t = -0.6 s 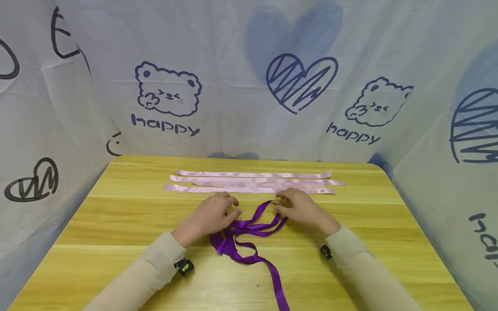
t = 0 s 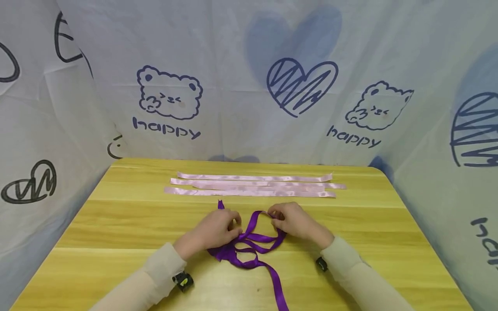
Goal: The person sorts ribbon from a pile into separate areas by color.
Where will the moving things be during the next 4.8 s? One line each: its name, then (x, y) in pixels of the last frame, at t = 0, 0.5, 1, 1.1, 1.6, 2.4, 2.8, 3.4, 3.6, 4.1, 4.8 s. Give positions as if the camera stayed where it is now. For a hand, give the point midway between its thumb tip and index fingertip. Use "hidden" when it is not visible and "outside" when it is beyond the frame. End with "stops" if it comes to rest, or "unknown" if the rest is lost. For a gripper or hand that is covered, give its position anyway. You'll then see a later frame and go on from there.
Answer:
purple satin ribbon: (252, 224) (246, 233) (251, 234) (251, 233) (252, 212) (251, 203) (251, 197) (252, 201) (252, 198) (253, 197) (253, 192)
left hand: (240, 224) (245, 227) (250, 234) (249, 234) (239, 215) (220, 214) (207, 204) (206, 193) (206, 195) (205, 204) (197, 197)
right hand: (267, 214) (263, 225) (256, 231) (255, 230) (266, 213) (293, 194) (302, 192) (305, 190) (306, 189) stops

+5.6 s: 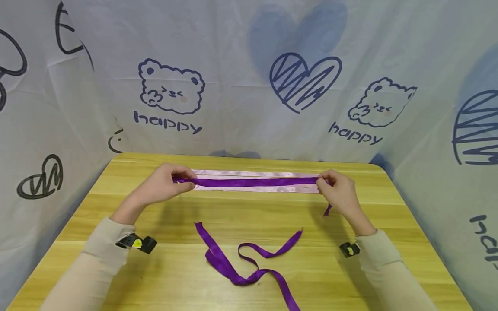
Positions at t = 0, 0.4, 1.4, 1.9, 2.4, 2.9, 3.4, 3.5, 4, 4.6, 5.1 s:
purple satin ribbon: (254, 182) (254, 182) (254, 189) (253, 188) (253, 190) (254, 193) (253, 203) (254, 204) (252, 216) (252, 222) (253, 220)
left hand: (197, 184) (194, 184) (181, 193) (176, 190) (171, 192) (172, 194) (169, 195) (170, 197) (170, 206) (171, 217) (165, 216)
right hand: (313, 180) (313, 179) (321, 185) (321, 184) (324, 187) (327, 192) (326, 198) (325, 199) (325, 208) (326, 219) (333, 219)

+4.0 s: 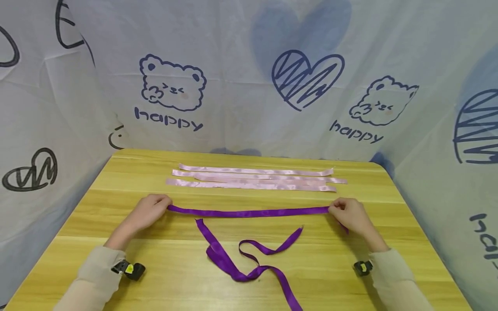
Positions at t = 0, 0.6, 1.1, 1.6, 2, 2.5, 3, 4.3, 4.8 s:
purple satin ribbon: (240, 249) (240, 249) (240, 249) (240, 249) (240, 249) (240, 249) (255, 250) (245, 230) (244, 222)
left hand: (171, 203) (172, 214) (166, 213) (162, 208) (175, 193) (234, 218) (251, 242) (233, 228) (225, 221)
right hand: (324, 206) (326, 217) (333, 217) (335, 208) (313, 199) (264, 234) (257, 250) (271, 229) (283, 221)

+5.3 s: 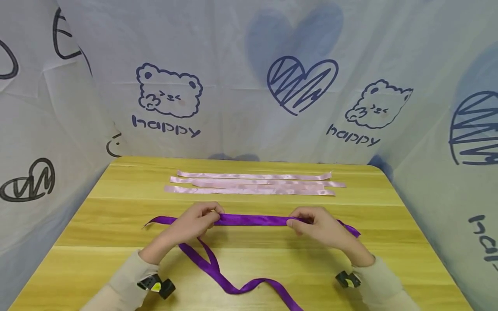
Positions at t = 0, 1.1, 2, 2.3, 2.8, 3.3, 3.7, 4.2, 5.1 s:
purple satin ribbon: (244, 220) (248, 211) (256, 223) (258, 224) (258, 222) (258, 228) stops
left hand: (222, 213) (203, 211) (193, 220) (194, 223) (192, 223) (188, 226) (189, 226) (189, 225) (182, 206)
right hand: (285, 222) (302, 216) (319, 223) (321, 222) (324, 219) (321, 223) (322, 225) (324, 227) (328, 208)

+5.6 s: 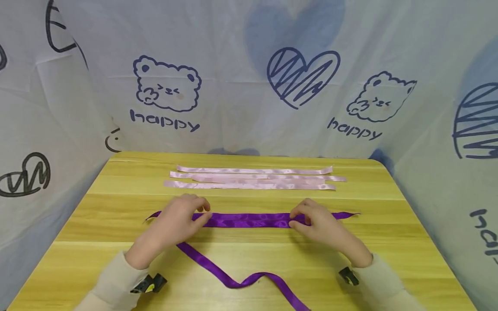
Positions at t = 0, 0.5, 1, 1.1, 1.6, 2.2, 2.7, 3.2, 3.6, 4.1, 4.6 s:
purple satin ribbon: (244, 284) (244, 284) (245, 282) (245, 281) (247, 277) (248, 262) (248, 250) (249, 242) (251, 237) (251, 228) (251, 224)
left hand: (211, 212) (237, 255) (237, 277) (235, 275) (237, 271) (245, 257) (242, 245) (235, 236) (226, 234) (221, 229) (220, 223)
right hand: (287, 219) (257, 247) (252, 277) (252, 278) (251, 273) (249, 263) (248, 247) (260, 239) (270, 234) (277, 226) (277, 223)

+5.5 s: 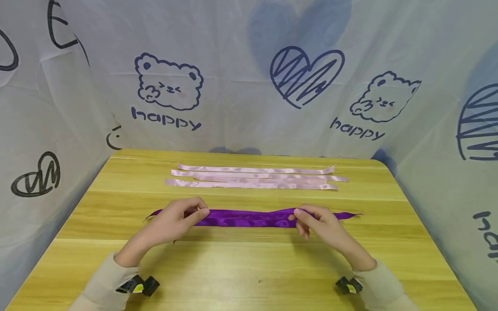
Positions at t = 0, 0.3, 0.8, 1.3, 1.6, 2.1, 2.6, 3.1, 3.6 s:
purple satin ribbon: (252, 214) (253, 215) (254, 217) (255, 213) (255, 211) (255, 216) (254, 228) stops
left hand: (209, 212) (208, 213) (207, 215) (198, 215) (194, 213) (191, 217) (189, 224) stops
right hand: (289, 212) (292, 211) (299, 206) (304, 208) (310, 206) (315, 212) (314, 225) stops

